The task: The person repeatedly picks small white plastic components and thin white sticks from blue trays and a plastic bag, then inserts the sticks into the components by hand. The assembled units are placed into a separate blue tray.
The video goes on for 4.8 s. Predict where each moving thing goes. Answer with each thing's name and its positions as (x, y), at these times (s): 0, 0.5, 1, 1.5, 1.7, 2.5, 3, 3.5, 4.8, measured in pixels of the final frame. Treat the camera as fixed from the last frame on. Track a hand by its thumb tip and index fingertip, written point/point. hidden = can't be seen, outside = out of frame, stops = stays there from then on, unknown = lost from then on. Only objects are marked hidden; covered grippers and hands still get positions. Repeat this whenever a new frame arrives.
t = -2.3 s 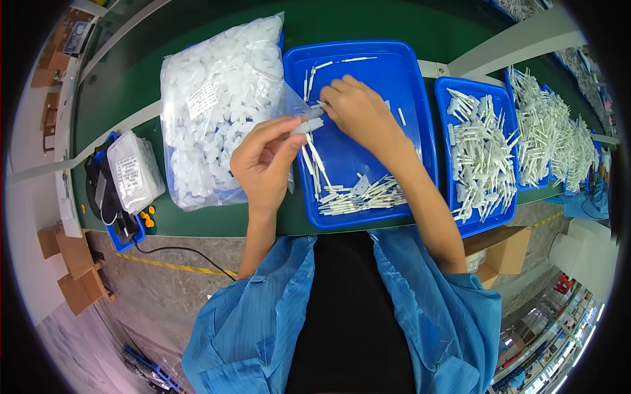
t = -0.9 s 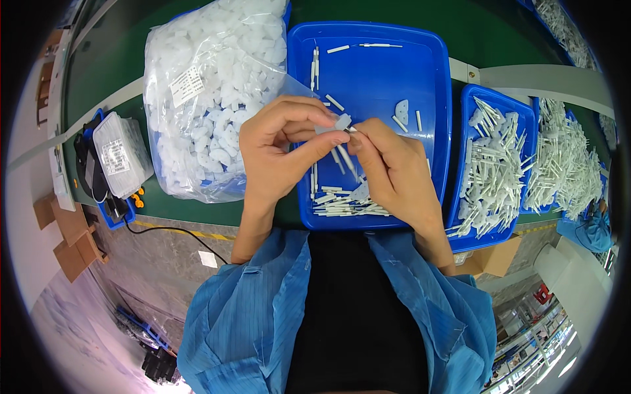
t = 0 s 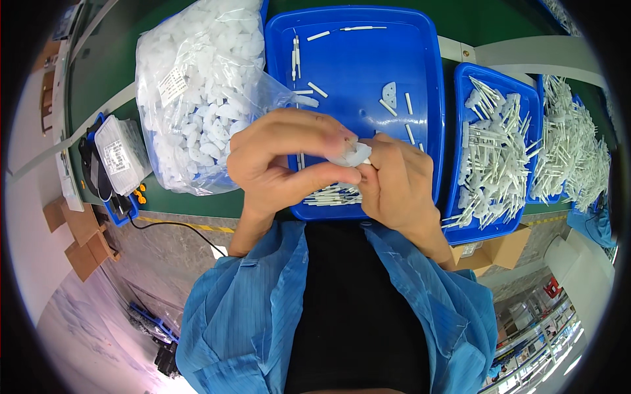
white semicircular plastic component with sticks: (352, 155) (370, 151) (488, 186) hidden hidden hidden hidden hidden hidden
white semicircular plastic component: (389, 96) (389, 96) (389, 96) (329, 106) (329, 127) (333, 107) (353, 115) (346, 117) (347, 112)
thin white stick: hidden hidden hidden hidden (379, 152) (351, 120) (367, 120) (370, 118) (358, 122)
left hand: (354, 179)/(336, 135) (368, 174)/(364, 160) (386, 114)/(410, 90) (349, 109)/(349, 87) (346, 130)/(343, 105) (327, 115)/(326, 88) (340, 129)/(338, 118) (336, 119)/(339, 93) (339, 127)/(332, 107)
right hand: (341, 162)/(354, 150) (382, 165)/(381, 150) (517, 186)/(487, 170) (407, 175)/(406, 162) (388, 158)/(388, 148) (353, 140)/(358, 120) (354, 129)/(356, 126) (359, 128)/(362, 123) (357, 135)/(363, 132)

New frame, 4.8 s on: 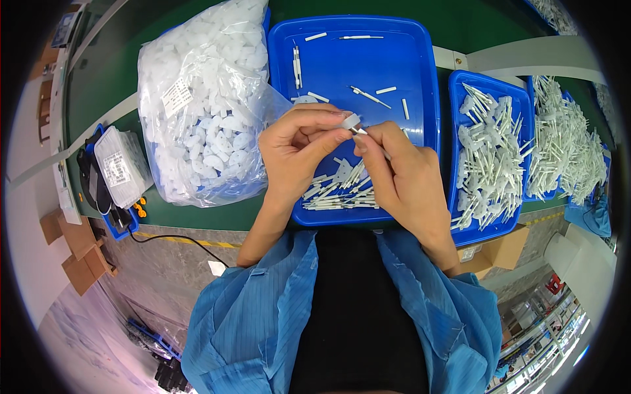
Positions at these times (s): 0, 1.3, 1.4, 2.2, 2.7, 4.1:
white semicircular plastic component: (349, 122) (341, 147) (338, 143) (341, 148) (302, 122) (334, 137)
thin white stick: (361, 131) (352, 160) (351, 160) (324, 159) (305, 159) (331, 179)
thin white stick: (370, 97) (370, 97) (370, 97) (370, 97) (367, 112) (344, 143)
left hand: (341, 137)/(335, 118) (355, 171)/(335, 130) (352, 170)/(335, 134) (340, 171)/(347, 171) (287, 131)/(290, 108) (328, 153)/(319, 130)
right hand: (360, 144)/(365, 140) (346, 167)/(344, 152) (347, 167)/(345, 152) (343, 141)/(337, 149) (359, 108)/(366, 98) (333, 162)/(336, 154)

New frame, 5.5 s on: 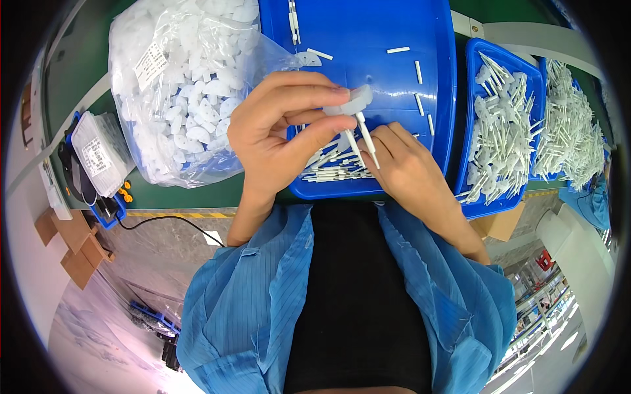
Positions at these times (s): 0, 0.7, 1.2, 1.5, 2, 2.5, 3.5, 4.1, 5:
white semicircular plastic component: (351, 102) (355, 88) (366, 103) (372, 117) (367, 125) (364, 132) (358, 138) (349, 135) (342, 117)
thin white stick: (353, 146) (350, 141) (355, 151) (376, 154) hidden hidden hidden hidden hidden
thin white stick: (368, 140) (368, 136) (377, 152) (391, 158) (375, 177) hidden hidden hidden hidden
thin white stick: hidden (394, 129) (402, 138) (388, 126) (381, 132) hidden hidden hidden hidden
left hand: (342, 120)/(334, 89) (337, 104)/(335, 80) (349, 118)/(346, 94) (363, 134)/(359, 110) (364, 142)/(356, 115) (362, 139)/(363, 106) (357, 139)/(351, 126) (364, 164)/(358, 122) (374, 145)/(364, 107)
right hand: (376, 157)/(372, 147) (372, 120)/(384, 119) (379, 137)/(392, 134) (380, 141)/(388, 134) (365, 142)/(377, 131) (373, 134)/(373, 118) (364, 146)/(368, 134) (364, 148)/(365, 135) (368, 143)/(369, 125)

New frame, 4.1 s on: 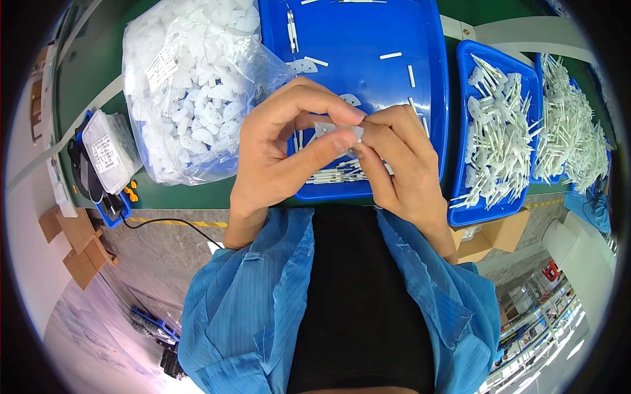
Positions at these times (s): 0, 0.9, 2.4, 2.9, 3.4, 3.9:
white semicircular plastic component: (340, 132) (334, 116) hidden hidden hidden hidden
white semicircular plastic component: (350, 99) (350, 99) (342, 106) (352, 101) (289, 93) (342, 116)
left hand: (354, 159)/(347, 118) (365, 142)/(351, 103) (306, 106)/(294, 86) (327, 114)/(319, 86) (287, 109)/(258, 66) (337, 124)/(309, 65)
right hand: (356, 146)/(356, 133) (361, 142)/(360, 123) (346, 122)/(341, 100) (354, 115)/(356, 85) (335, 161)/(328, 150) (403, 102)/(401, 93)

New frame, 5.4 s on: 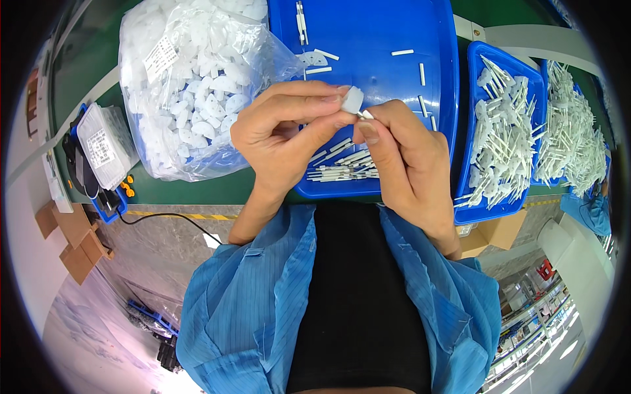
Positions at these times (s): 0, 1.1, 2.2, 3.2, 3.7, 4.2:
white semicircular plastic component: (352, 100) (356, 139) (353, 131) (337, 87) (353, 103) (356, 123)
thin white stick: (367, 115) (367, 154) hidden (336, 131) (353, 143) (346, 170)
thin white stick: hidden hidden hidden (367, 107) (370, 115) (365, 134)
left hand: (341, 118)/(331, 99) (347, 138)/(336, 126) (360, 159)/(359, 157) (316, 92)/(319, 71) (342, 113)/(341, 89) (353, 142)/(342, 114)
right hand: (361, 129)/(358, 125) (351, 150)/(360, 142) (363, 135)/(359, 151) (353, 120)/(365, 112) (359, 127)/(365, 119) (348, 139)/(361, 131)

